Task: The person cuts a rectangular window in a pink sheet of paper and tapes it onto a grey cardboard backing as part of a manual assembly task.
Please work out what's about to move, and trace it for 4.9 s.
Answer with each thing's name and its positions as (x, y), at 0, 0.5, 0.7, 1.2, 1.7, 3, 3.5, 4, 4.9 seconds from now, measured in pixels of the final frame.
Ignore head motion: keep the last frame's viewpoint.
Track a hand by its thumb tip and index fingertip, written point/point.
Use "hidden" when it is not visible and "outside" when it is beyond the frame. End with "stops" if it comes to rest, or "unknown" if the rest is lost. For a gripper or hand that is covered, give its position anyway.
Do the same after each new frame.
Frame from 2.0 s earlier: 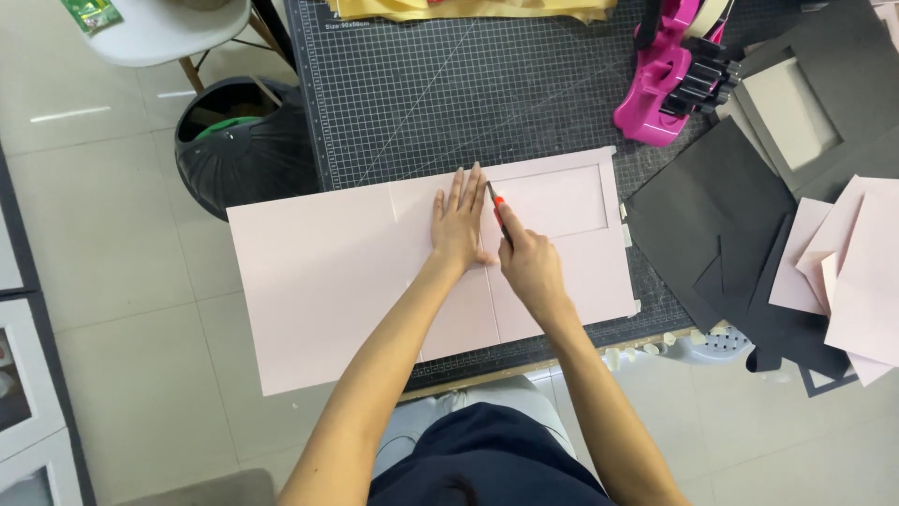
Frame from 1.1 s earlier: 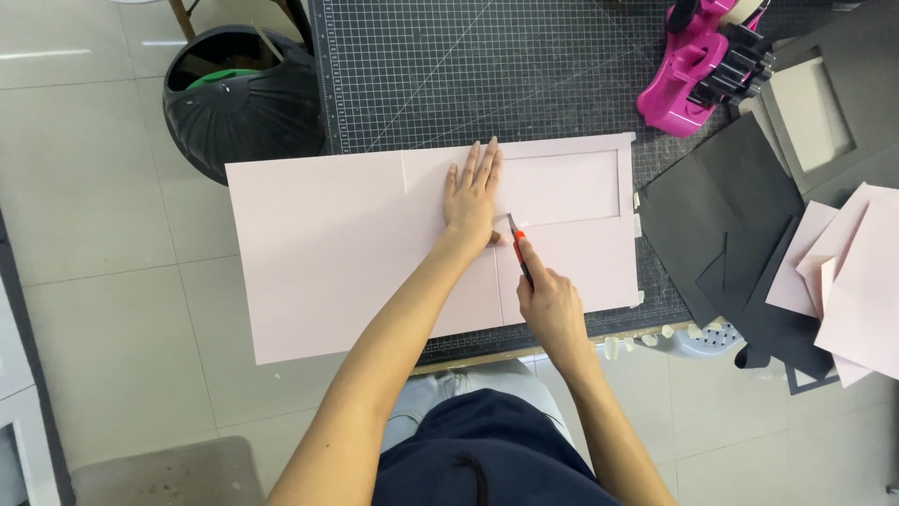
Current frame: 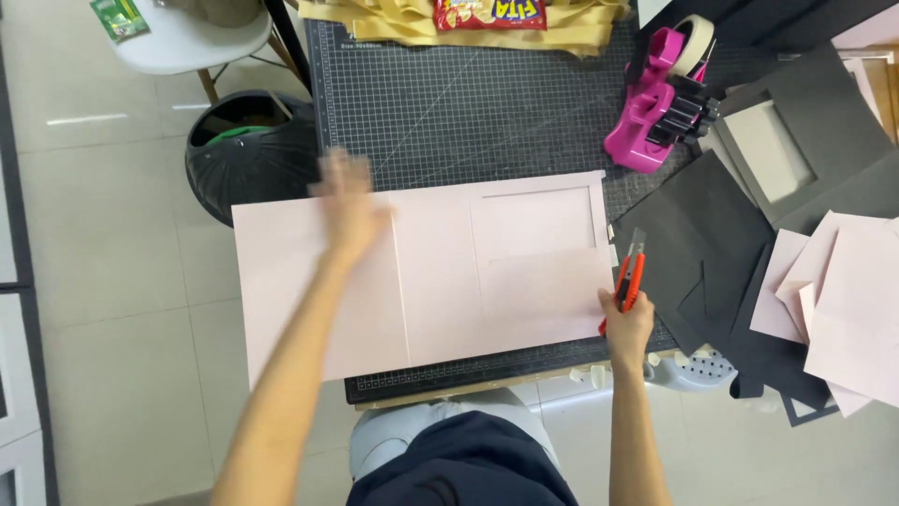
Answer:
large pink sheet with grey cardboard backing: (426, 278) (411, 279) (473, 243) (573, 276) (541, 248) (519, 259) (515, 257) (511, 255) (533, 251)
orange utility knife: (628, 278) (592, 117) (500, 6) (395, 141) (408, 268) (416, 282) (466, 304) (500, 316) (706, 318)
left hand: (390, 218)/(359, 167) (274, 309)/(280, 315) (400, 348)/(404, 346) (589, 367)/(593, 370) (438, 301)/(375, 269) (450, 303)/(371, 265) (451, 302)/(370, 266) (449, 302)/(371, 267) (365, 232)/(346, 222)
right hand: (596, 293)/(614, 302) (572, 163)/(596, 141) (508, 45)/(514, 15) (423, 168)/(415, 146) (424, 284)/(402, 261) (437, 295)/(402, 279) (489, 318)/(455, 302) (529, 334)/(494, 316) (682, 319)/(694, 326)

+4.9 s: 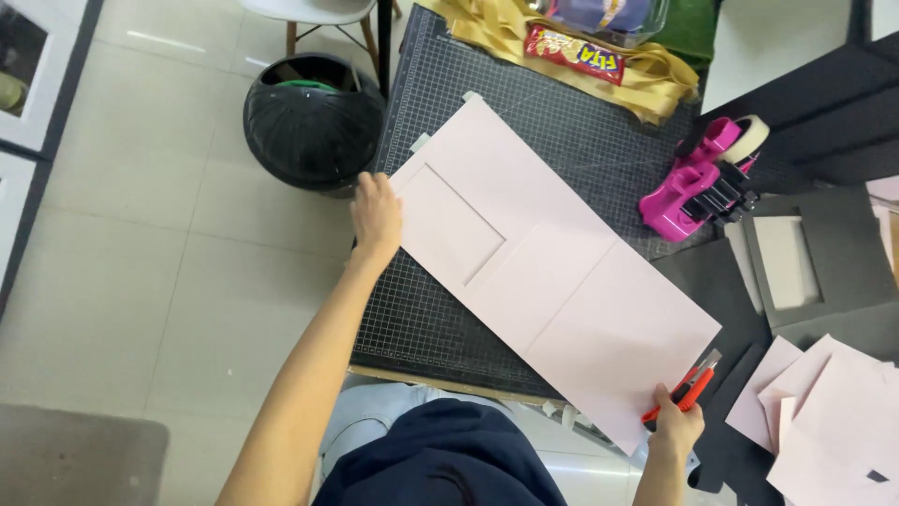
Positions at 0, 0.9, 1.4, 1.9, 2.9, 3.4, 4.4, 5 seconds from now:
large pink sheet with grey cardboard backing: (545, 271) (569, 191) (563, 193) (557, 195) (554, 200) (576, 203) (497, 165) (492, 160)
orange utility knife: (685, 391) (533, 249) (426, 292) (425, 286) (454, 355) (564, 320) (502, 267) (494, 252)
left hand: (398, 200)/(384, 185) (422, 299)/(406, 248) (424, 300)/(408, 249) (424, 309)/(407, 249) (421, 311)/(405, 251) (422, 204)/(420, 167) (471, 295)/(483, 235) (463, 299)/(486, 227)
right hand: (662, 385)/(672, 396) (516, 266)/(535, 235) (418, 313)/(419, 281) (426, 311)/(418, 275) (450, 379)/(446, 341) (538, 308)/(549, 315) (495, 274)/(512, 252) (488, 266)/(497, 237)

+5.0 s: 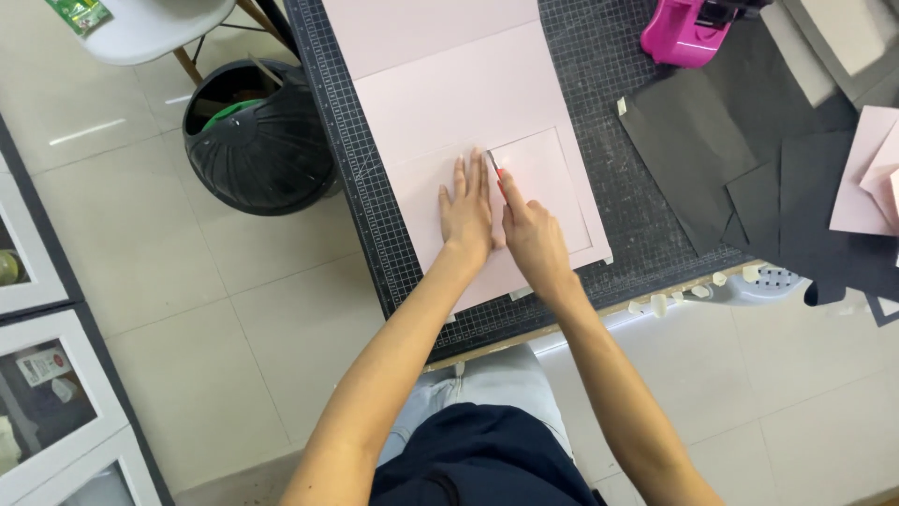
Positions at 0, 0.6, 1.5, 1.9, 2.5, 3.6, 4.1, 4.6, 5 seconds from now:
large pink sheet with grey cardboard backing: (452, 84) (456, 86) (459, 106) (453, 92) (458, 83) (611, 216) (503, 207) (458, 203) (485, 209)
orange utility knife: (506, 187) (515, 196) (544, 300) (561, 308) (624, 199) (624, 174) stops
small pink paper rectangle cutout: hidden hidden hidden (537, 197) (537, 197) (544, 305) (711, 91) outside (512, 93)
left hand: (498, 245)/(484, 161) (505, 243)/(482, 159) (499, 242)/(497, 164) (500, 244)/(499, 166) (549, 286)/(559, 235) (797, 78)/(662, 131) unknown
right hand: (507, 206)/(500, 171) (516, 222)/(504, 186) (545, 324)/(534, 287) (554, 329)/(558, 290) (598, 227)/(615, 216) (601, 222)/(598, 210) (710, 219)/(775, 249) (682, 50)/(689, 49) (534, 121)/(545, 121)

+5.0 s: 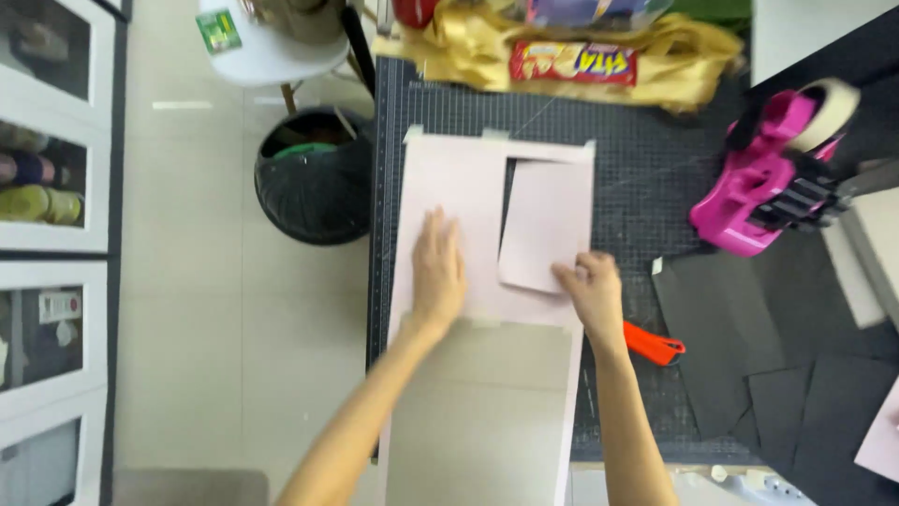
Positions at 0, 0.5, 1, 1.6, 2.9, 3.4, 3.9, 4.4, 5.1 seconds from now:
large pink sheet with grey cardboard backing: (485, 337) (480, 320) (483, 317) hidden (479, 306) stops
orange utility knife: (646, 342) (646, 342) (646, 342) (646, 342) (529, 310) (504, 311) (501, 312) (543, 305) (552, 290)
small pink paper rectangle cutout: (546, 228) (540, 212) (540, 215) (536, 211) (534, 206) (531, 204) stops
left hand: (454, 252)/(456, 222) (486, 275)/(477, 243) (484, 276)/(478, 244) unknown
right hand: (557, 265)/(569, 266) (523, 265)/(564, 246) (526, 263)/(564, 243) (525, 260)/(566, 239) (525, 315)/(530, 286) (499, 322)/(499, 289) (492, 327)/(492, 290) (534, 318)/(527, 286) (563, 298)/(535, 277)

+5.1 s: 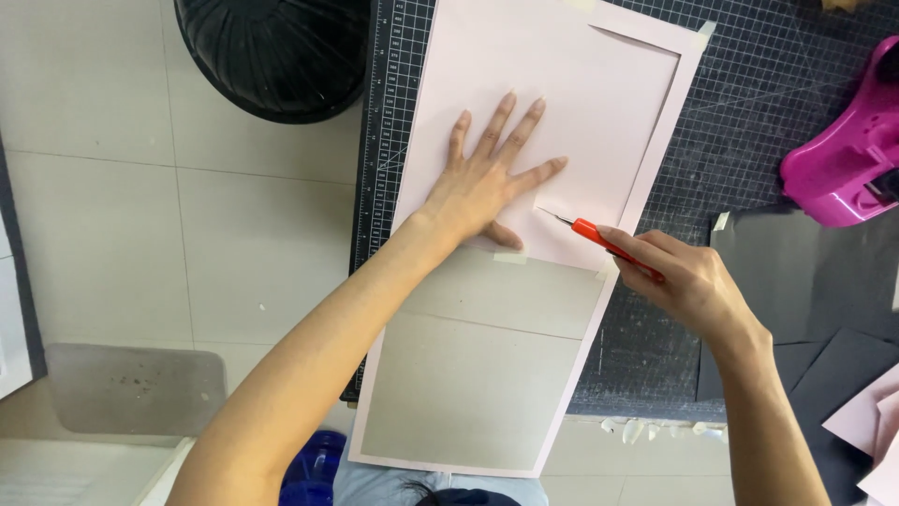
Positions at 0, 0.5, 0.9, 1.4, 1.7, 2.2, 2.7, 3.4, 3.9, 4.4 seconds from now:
large pink sheet with grey cardboard backing: (506, 253) (505, 254) (507, 255) (508, 260) (511, 263) (500, 267) (493, 275) (501, 276) (496, 267) (501, 267)
orange utility knife: (607, 243) (600, 237) (601, 222) (744, 255) (734, 268) stops
small pink paper rectangle cutout: (607, 124) (606, 125) (612, 126) (615, 132) (617, 144) (617, 144) (583, 144) (583, 134) (637, 95) (751, 125)
left hand: (514, 250)/(565, 157) (513, 250)/(565, 157) (510, 255)/(565, 158) (515, 253)/(567, 154) (504, 177)/(473, 102) (427, 149)/(414, 119) (424, 166)/(410, 139) (526, 235)/(503, 166) (534, 236)/(503, 169) (510, 228)/(497, 178)
right hand: (629, 260)/(604, 232) (627, 256)/(604, 228) (640, 244)/(599, 213) (724, 291)/(757, 254) (639, 176)/(685, 168) (641, 152)/(631, 173) (592, 158)/(605, 103) (582, 164)/(614, 95) (630, 127)/(671, 74) (667, 115)/(779, 134)

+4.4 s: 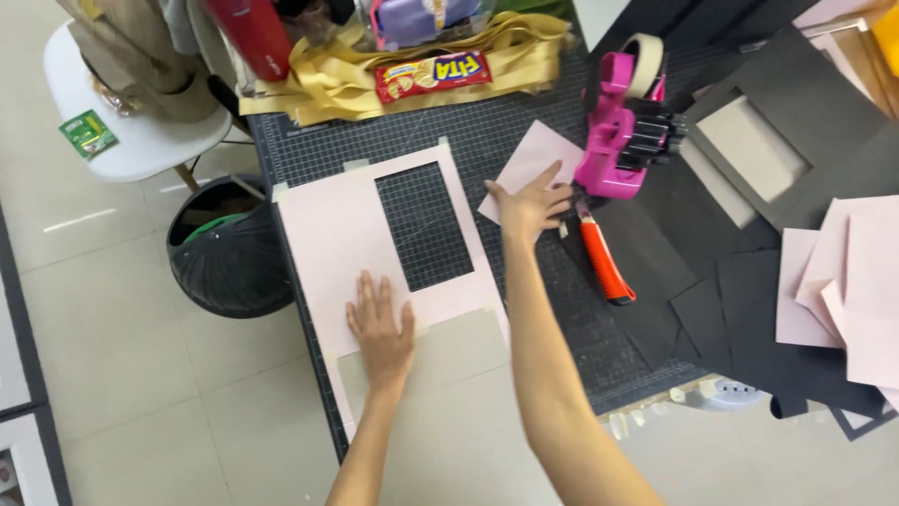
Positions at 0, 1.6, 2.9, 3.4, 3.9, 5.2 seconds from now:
large pink sheet with grey cardboard backing: (419, 335) (422, 350) (417, 357) (419, 342) (416, 327) (416, 330)
small pink paper rectangle cutout: (534, 171) (813, 325) hidden hidden hidden hidden
left hand: (410, 305)/(387, 277) (348, 399)/(336, 379) (427, 380)/(380, 375) (333, 312)/(291, 297) (275, 256)/(251, 227) (271, 258)/(267, 238)
right hand: (489, 189)/(560, 167) (743, 297)/(775, 283) (382, 292)/(396, 270) (396, 312)/(395, 291) stops

